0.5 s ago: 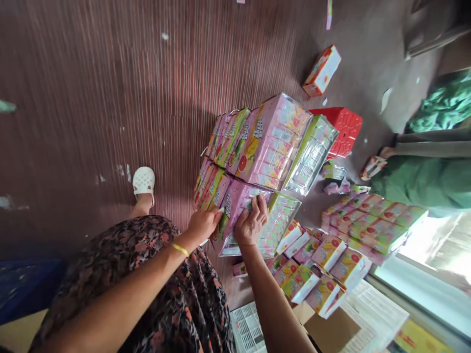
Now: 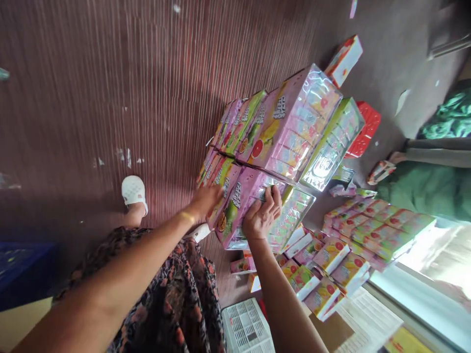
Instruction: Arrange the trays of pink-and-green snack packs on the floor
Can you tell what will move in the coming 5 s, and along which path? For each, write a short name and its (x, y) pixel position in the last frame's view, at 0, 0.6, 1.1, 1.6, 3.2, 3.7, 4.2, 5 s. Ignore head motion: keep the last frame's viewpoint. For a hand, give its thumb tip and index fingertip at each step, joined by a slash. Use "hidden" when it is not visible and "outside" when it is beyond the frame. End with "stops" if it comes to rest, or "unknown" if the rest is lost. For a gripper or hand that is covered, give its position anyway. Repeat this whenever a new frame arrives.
stack of green and pink-orange snack trays: (283, 135) (283, 135) (283, 135) (283, 135) (283, 135) (283, 135) (283, 135) (300, 114)
stack of green and purple snack trays: (254, 208) (254, 208) (254, 208) (254, 208) (254, 208) (254, 208) (254, 208) (266, 195)
left hand: (220, 192)/(216, 197) (202, 204)/(201, 205) (195, 192)/(193, 195) (194, 187)/(191, 192) unknown
right hand: (259, 203)/(268, 189) (257, 202)/(266, 189) (256, 204)/(265, 190) (255, 204)/(263, 188) (238, 178)/(248, 158) (281, 281)/(272, 254) (205, 251)/(207, 229) (284, 218)/(305, 201)

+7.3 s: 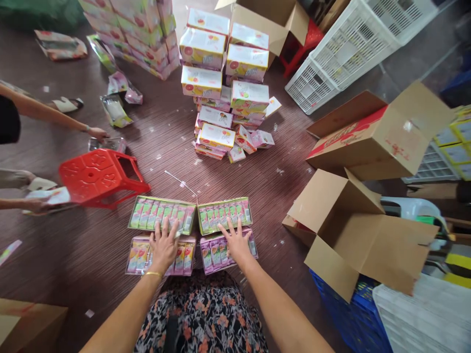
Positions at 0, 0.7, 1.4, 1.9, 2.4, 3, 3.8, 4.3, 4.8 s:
stack of green and pink-orange snack trays: (162, 235) (158, 235) (159, 228) (161, 193) (158, 191) (155, 183) (160, 155) (157, 152) (154, 146)
stack of green and purple snack trays: (226, 233) (225, 222) (222, 211) (224, 206) (223, 205) (217, 172) (217, 169) (217, 167) (216, 151)
left hand: (176, 236)/(176, 223) (174, 237)/(174, 223) (170, 232)/(168, 219) (172, 199)/(173, 188) (172, 196)/(174, 185) (169, 185)/(167, 176) (170, 160)/(167, 153) (169, 158)/(169, 151) (169, 151)/(167, 145)
right hand: (230, 256)/(218, 225) (232, 240)/(217, 216) (229, 218)/(213, 206) (229, 213)/(216, 197) (228, 220)/(216, 196) (222, 180)/(210, 166) (221, 173)/(210, 160) (221, 176)/(210, 160) (220, 162)/(210, 143)

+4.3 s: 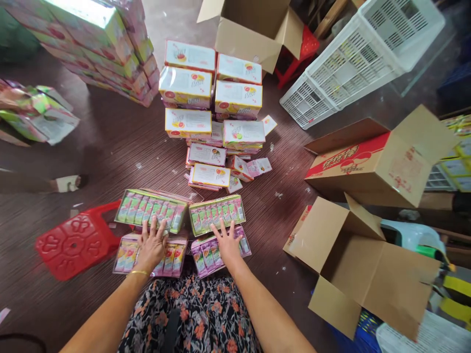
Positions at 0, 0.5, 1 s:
stack of green and pink-orange snack trays: (151, 233) (148, 228) (155, 217)
stack of green and purple snack trays: (219, 232) (216, 214) (218, 210)
left hand: (166, 234)/(164, 222) (165, 226)/(162, 214) (167, 216)/(162, 207)
right hand: (225, 245)/(211, 226) (223, 228)/(209, 207) (220, 218)/(209, 202)

